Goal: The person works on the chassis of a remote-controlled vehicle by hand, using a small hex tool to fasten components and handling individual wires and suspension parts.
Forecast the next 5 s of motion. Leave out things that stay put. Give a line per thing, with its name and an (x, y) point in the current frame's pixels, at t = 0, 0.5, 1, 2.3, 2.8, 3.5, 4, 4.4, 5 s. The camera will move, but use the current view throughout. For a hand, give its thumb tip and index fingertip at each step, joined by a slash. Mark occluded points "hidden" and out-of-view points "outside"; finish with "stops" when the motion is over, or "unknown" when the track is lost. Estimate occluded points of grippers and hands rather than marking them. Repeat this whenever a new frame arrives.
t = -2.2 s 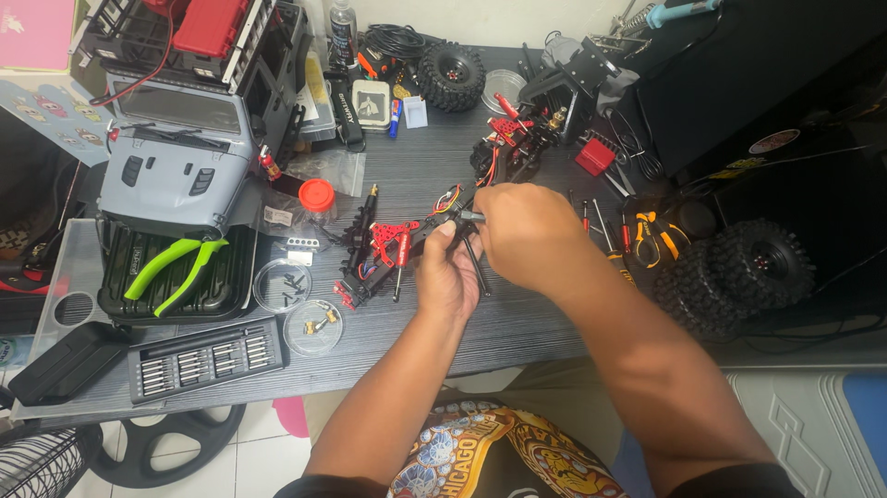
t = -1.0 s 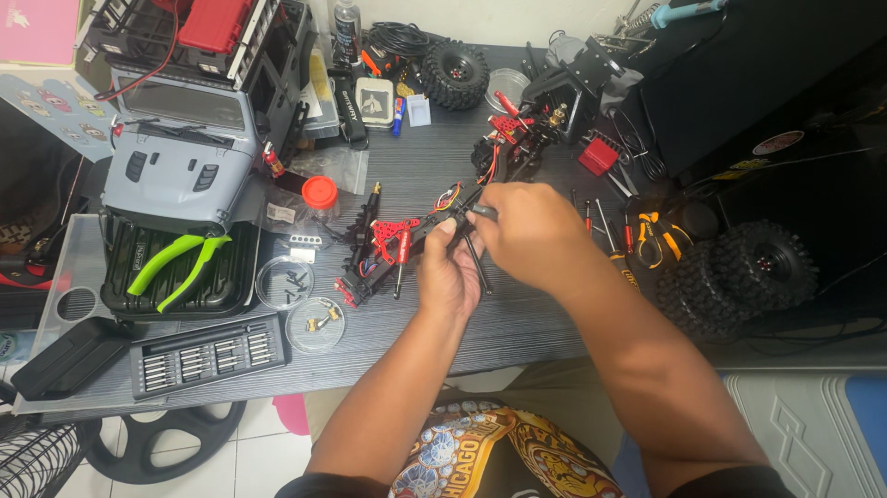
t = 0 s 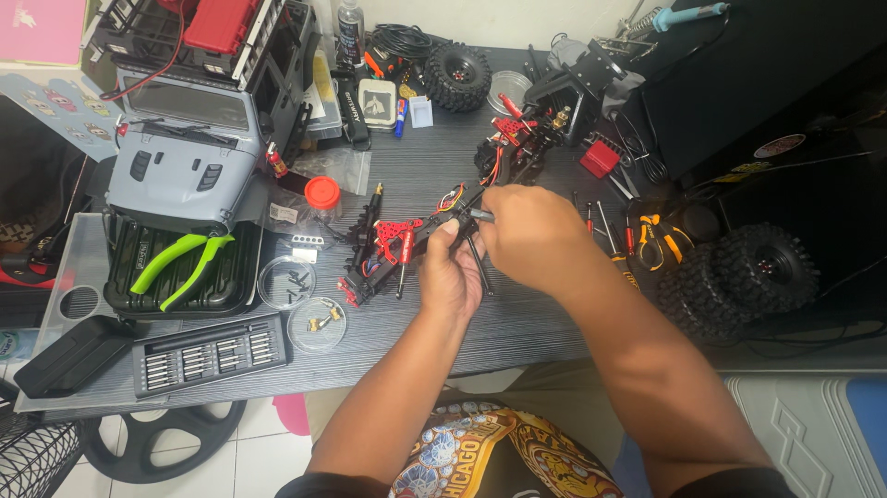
RC chassis with red shock mounts: (459, 205) (459, 205) (460, 203) (480, 186) (493, 185) (477, 203) (490, 199) (484, 195) (487, 190)
gray precision hex screwdriver: (484, 216) (485, 218) (484, 217) (273, 289) (274, 297) (625, 245) (579, 238) (552, 228) (526, 251)
black suspension link rod: hidden hidden hidden hidden hidden (515, 239) (512, 255) (504, 256) (497, 231)
left hand: (451, 225)/(457, 212) (452, 221)/(465, 211) (452, 224)/(462, 210) (466, 203)/(475, 186) (478, 205)/(485, 191) (462, 219)/(471, 186) (471, 224)/(475, 190) (469, 225)/(472, 201) (466, 211)/(473, 178)
right hand: (485, 221)/(495, 220) (479, 229)/(489, 218) (487, 224)/(493, 215) (294, 321)/(286, 307) (267, 307)/(258, 274) (668, 216)/(634, 230) (562, 194)/(538, 209) (521, 227)/(512, 219) (508, 245)/(510, 238)

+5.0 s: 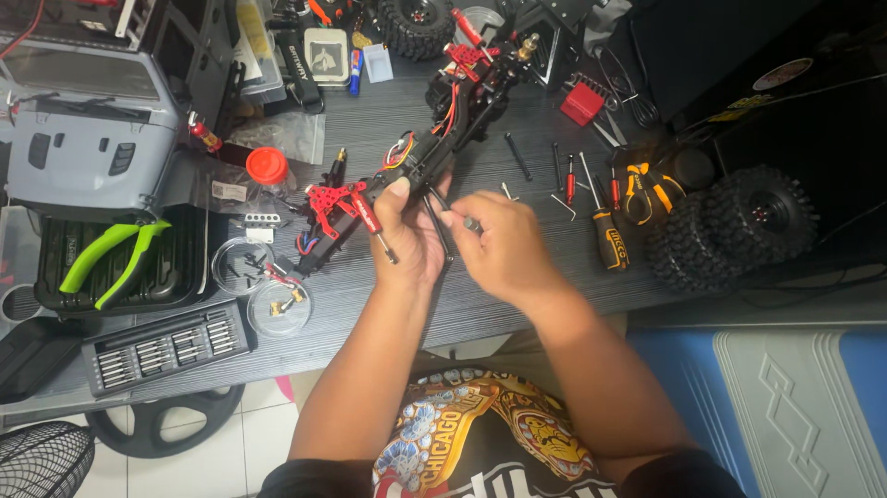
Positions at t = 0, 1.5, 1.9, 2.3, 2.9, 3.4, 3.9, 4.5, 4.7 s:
RC chassis with red shock mounts: (427, 158) (434, 158) (430, 159) (423, 153) (419, 161) (432, 173) (467, 172) (474, 158) (485, 170)
gray precision hex screwdriver: (471, 224) (484, 208) (486, 210) (561, 184) (531, 172) (509, 206) (498, 223) (486, 241) (494, 244)
black suspension link rod: (442, 203) (452, 185) (450, 192) (539, 183) (514, 160) hidden hidden hidden hidden
left hand: (403, 184)/(415, 145) (403, 161)/(428, 154) (399, 161)/(431, 138) (393, 167)/(422, 139) (394, 184)/(415, 149) (431, 188)/(422, 151) (472, 208)/(446, 138) (399, 152)/(422, 150) (404, 134)/(459, 139)
right hand: (450, 219)/(454, 211) (464, 200)/(451, 186) (463, 204)/(452, 192) (535, 182)/(537, 182) (516, 164)/(529, 156) (478, 150)/(453, 161) (499, 140)/(457, 145) (504, 126)/(441, 145) (505, 135)/(450, 152)

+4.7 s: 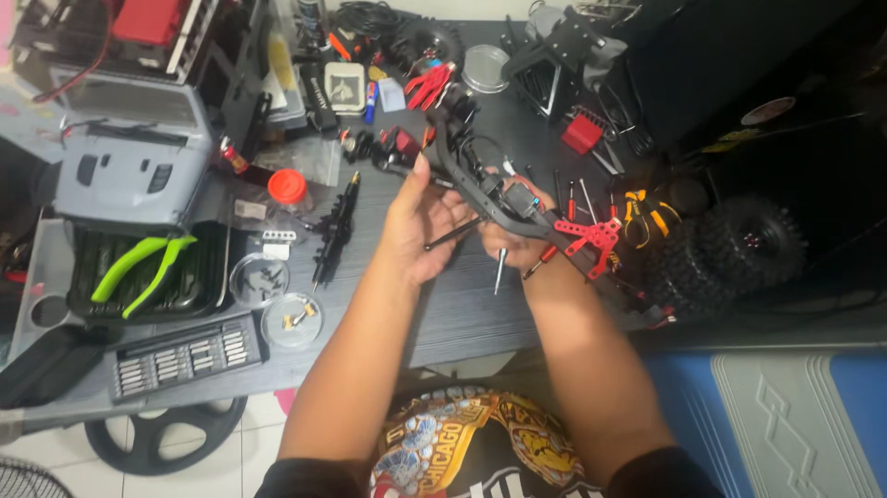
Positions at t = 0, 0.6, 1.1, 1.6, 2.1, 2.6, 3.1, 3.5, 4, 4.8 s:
RC chassis with red shock mounts: (492, 194) (493, 215) (489, 218) (473, 178) (465, 164) (465, 176) stops
gray precision hex screwdriver: (500, 263) (531, 270) (518, 169) (551, 223) (607, 236) (567, 216) (537, 206) (533, 199) (534, 200) (501, 183)
left hand: (417, 160)/(467, 166) (468, 205)/(484, 184) (457, 212)/(474, 183) (428, 156)/(453, 152) (426, 156)/(441, 152) (450, 170)/(457, 159) (451, 174)/(448, 164) (448, 176)/(450, 164) (448, 177)/(444, 163) (454, 176)/(433, 160)
right hand: (510, 162)/(460, 177) (514, 176)/(482, 185) (492, 164)/(463, 187) (555, 130)/(514, 148) (658, 201)/(643, 209) (592, 218)/(588, 211) (537, 205)/(548, 200) (536, 197)/(543, 193) (516, 192)/(529, 188) (497, 196)/(534, 199)

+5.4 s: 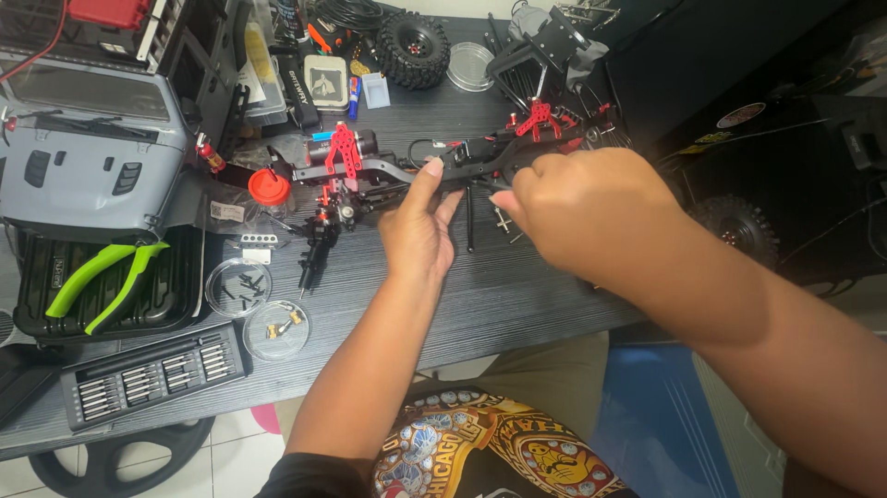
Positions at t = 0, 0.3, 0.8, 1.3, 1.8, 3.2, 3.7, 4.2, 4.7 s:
gray precision hex screwdriver: (496, 188) (495, 185) (506, 189) (504, 220) (505, 216) (510, 212) (503, 192) (520, 201) (527, 196)
left hand: (435, 168)/(426, 160) (438, 171)/(432, 161) (432, 171)/(419, 146) (447, 184)/(416, 150) (458, 188)/(416, 139) (462, 189)/(398, 117) (457, 175)/(432, 138) (442, 166)/(452, 153) (452, 175)/(450, 163)
right hand: (501, 208)/(550, 206) (531, 216)/(535, 208) (518, 204)/(555, 220) (517, 225)/(491, 240) (515, 224)/(494, 236) (517, 217)/(533, 238) (529, 215)/(536, 215) (504, 206)/(524, 202) (515, 199)/(558, 218)

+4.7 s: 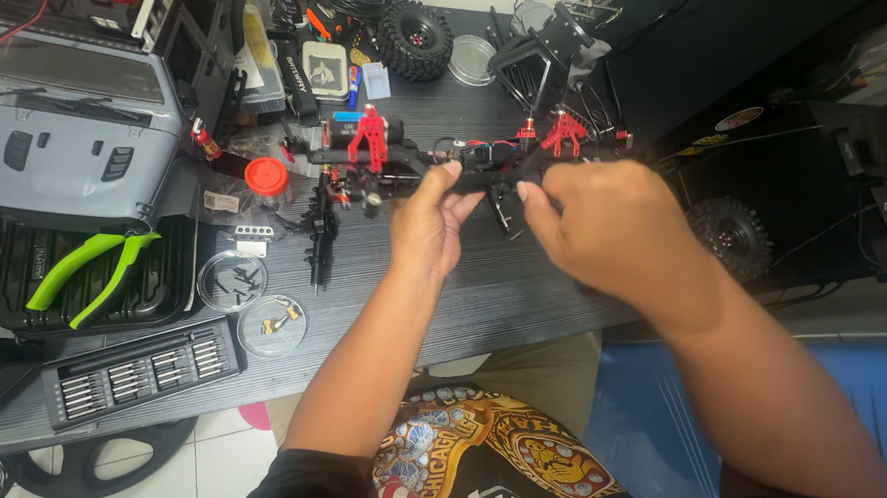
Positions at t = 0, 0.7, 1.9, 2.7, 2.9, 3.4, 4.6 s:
gray precision hex screwdriver: (534, 191) (507, 168) (515, 153) (525, 175) (520, 179) (524, 198) (529, 211)
left hand: (453, 169)/(450, 157) (445, 163)/(446, 159) (444, 147)/(443, 153) (460, 171)/(443, 162) (459, 172)/(441, 161) (463, 178)/(441, 146) (464, 182)/(423, 114)
right hand: (521, 194)/(565, 214) (503, 169)/(532, 183) (515, 148)/(526, 153) (520, 175)/(548, 187) (523, 192)/(557, 201) (529, 210)/(571, 221) (536, 223)/(572, 247)

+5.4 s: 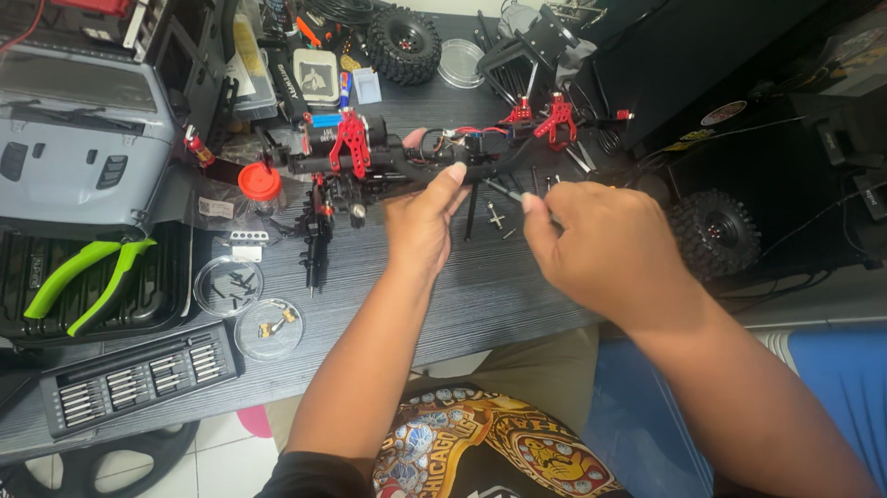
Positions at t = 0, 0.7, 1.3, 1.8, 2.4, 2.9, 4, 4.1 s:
right hand: (528, 201)/(562, 229) (512, 224)/(543, 229) (519, 206)/(555, 224) (513, 219)/(546, 228) (517, 205)/(552, 220) (515, 209)/(556, 219) (515, 212)/(557, 216) (523, 200)/(562, 217)

